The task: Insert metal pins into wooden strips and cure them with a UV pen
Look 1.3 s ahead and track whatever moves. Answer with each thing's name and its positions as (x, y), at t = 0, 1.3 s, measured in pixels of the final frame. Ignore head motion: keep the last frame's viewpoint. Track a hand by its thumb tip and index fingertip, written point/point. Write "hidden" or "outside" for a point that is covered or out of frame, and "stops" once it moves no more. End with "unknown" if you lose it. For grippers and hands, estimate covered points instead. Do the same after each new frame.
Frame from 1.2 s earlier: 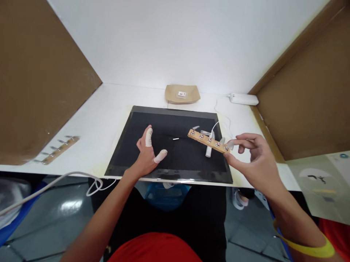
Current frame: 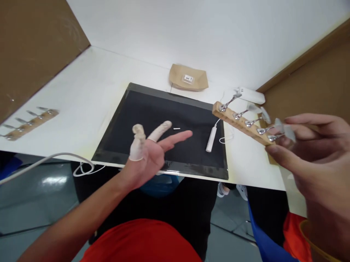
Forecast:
wooden strip with metal pins: (244, 125) (215, 135)
left hand: (139, 132)/(178, 116) (157, 118)/(194, 124)
right hand: (255, 143)/(286, 121) (234, 150)/(253, 132)

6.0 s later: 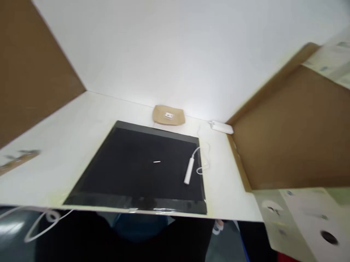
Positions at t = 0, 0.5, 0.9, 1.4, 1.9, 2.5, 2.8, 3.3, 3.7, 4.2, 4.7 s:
wooden strip with metal pins: (17, 162) (17, 162) (17, 162) (20, 168) (134, 153) (156, 161) (155, 160) (150, 160) (149, 159) (150, 168) (149, 173)
metal pin with clear tip: hidden outside outside outside (112, 153) (142, 157) (141, 157) (137, 156) (135, 156) (136, 163) (137, 167)

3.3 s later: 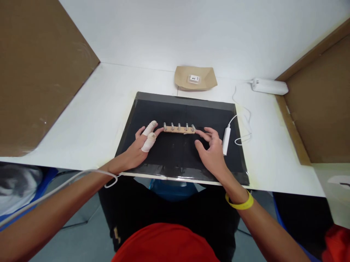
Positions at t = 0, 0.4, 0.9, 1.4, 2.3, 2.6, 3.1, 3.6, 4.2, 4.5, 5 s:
wooden strip with metal pins: (179, 130) (178, 129) (181, 138) (181, 143) (181, 142) (181, 142) (189, 128) stops
small thin white stick: (186, 134) (186, 134) (186, 134) (186, 134) (190, 160) (191, 160) (193, 160) (197, 162) (202, 166) (210, 164) (217, 134)
metal pin with clear tip: (165, 126) (163, 126) (166, 133) (167, 137) (166, 136) (167, 137) (175, 122) stops
left hand: (154, 135)/(164, 130) (153, 134)/(163, 130) (152, 145)/(165, 133) (154, 148)/(166, 139) (169, 143)/(168, 122) (168, 139)/(169, 125) (176, 125)/(176, 112) (177, 130)/(176, 113) (173, 121)/(172, 110) (174, 123)/(174, 117) (177, 128)/(175, 116)
right hand: (197, 140)/(202, 129) (195, 140)/(200, 129) (199, 152)/(205, 140) (200, 158)/(205, 146) (195, 159)/(191, 158) (196, 162)/(190, 162) (197, 160)/(192, 155) (202, 163)/(199, 158) (203, 165)/(198, 160) (208, 163)/(210, 159) (221, 135)/(220, 133)

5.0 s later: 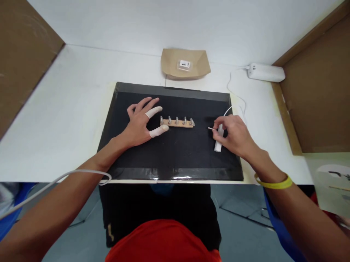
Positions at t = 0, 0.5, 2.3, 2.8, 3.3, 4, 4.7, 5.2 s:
white UV pen with cable: (219, 138) (219, 138) (244, 137) (238, 156) (243, 158) (229, 129) (216, 125) (216, 125)
right hand: (215, 129)/(214, 127) (212, 128)/(206, 119) (245, 130)/(234, 129) (210, 143)/(211, 137) (216, 145)/(213, 140) (228, 129)/(217, 116) (235, 161)/(228, 151) (266, 159)/(269, 155)

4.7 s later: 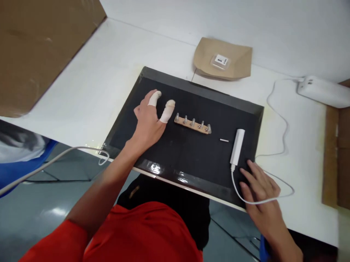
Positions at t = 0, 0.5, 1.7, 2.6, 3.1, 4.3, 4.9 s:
small thin white stick: (224, 140) (224, 140) (224, 140) (223, 139) (222, 139) (210, 156) (191, 162)
metal pin with clear tip: (177, 116) (177, 116) (179, 117) (179, 118) (180, 119) (184, 135) (186, 150)
right hand: (244, 184)/(239, 170) (285, 197)/(291, 194) (233, 150)/(244, 145) (216, 146)/(224, 137) (226, 141)/(224, 142) (208, 156)/(207, 158) (193, 161)/(196, 150)

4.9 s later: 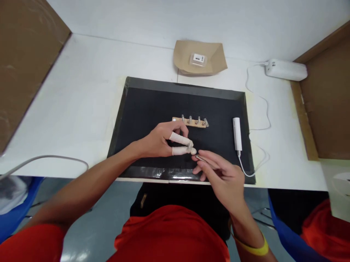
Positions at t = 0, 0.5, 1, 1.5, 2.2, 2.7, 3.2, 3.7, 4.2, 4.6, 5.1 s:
small thin white stick: (200, 158) (220, 146) (207, 158) (193, 165) (189, 167) (179, 172) (209, 149) (188, 164) (183, 172) (189, 164) (184, 168)
right hand: (202, 156)/(201, 145) (215, 152)/(210, 146) (206, 159)/(200, 155) (202, 162)/(197, 157) (194, 169)/(188, 165) (193, 167)/(185, 164) (200, 159)/(196, 156) (194, 161)/(192, 159) (195, 164)/(192, 161) (197, 162)/(192, 159) (195, 164)/(192, 161)

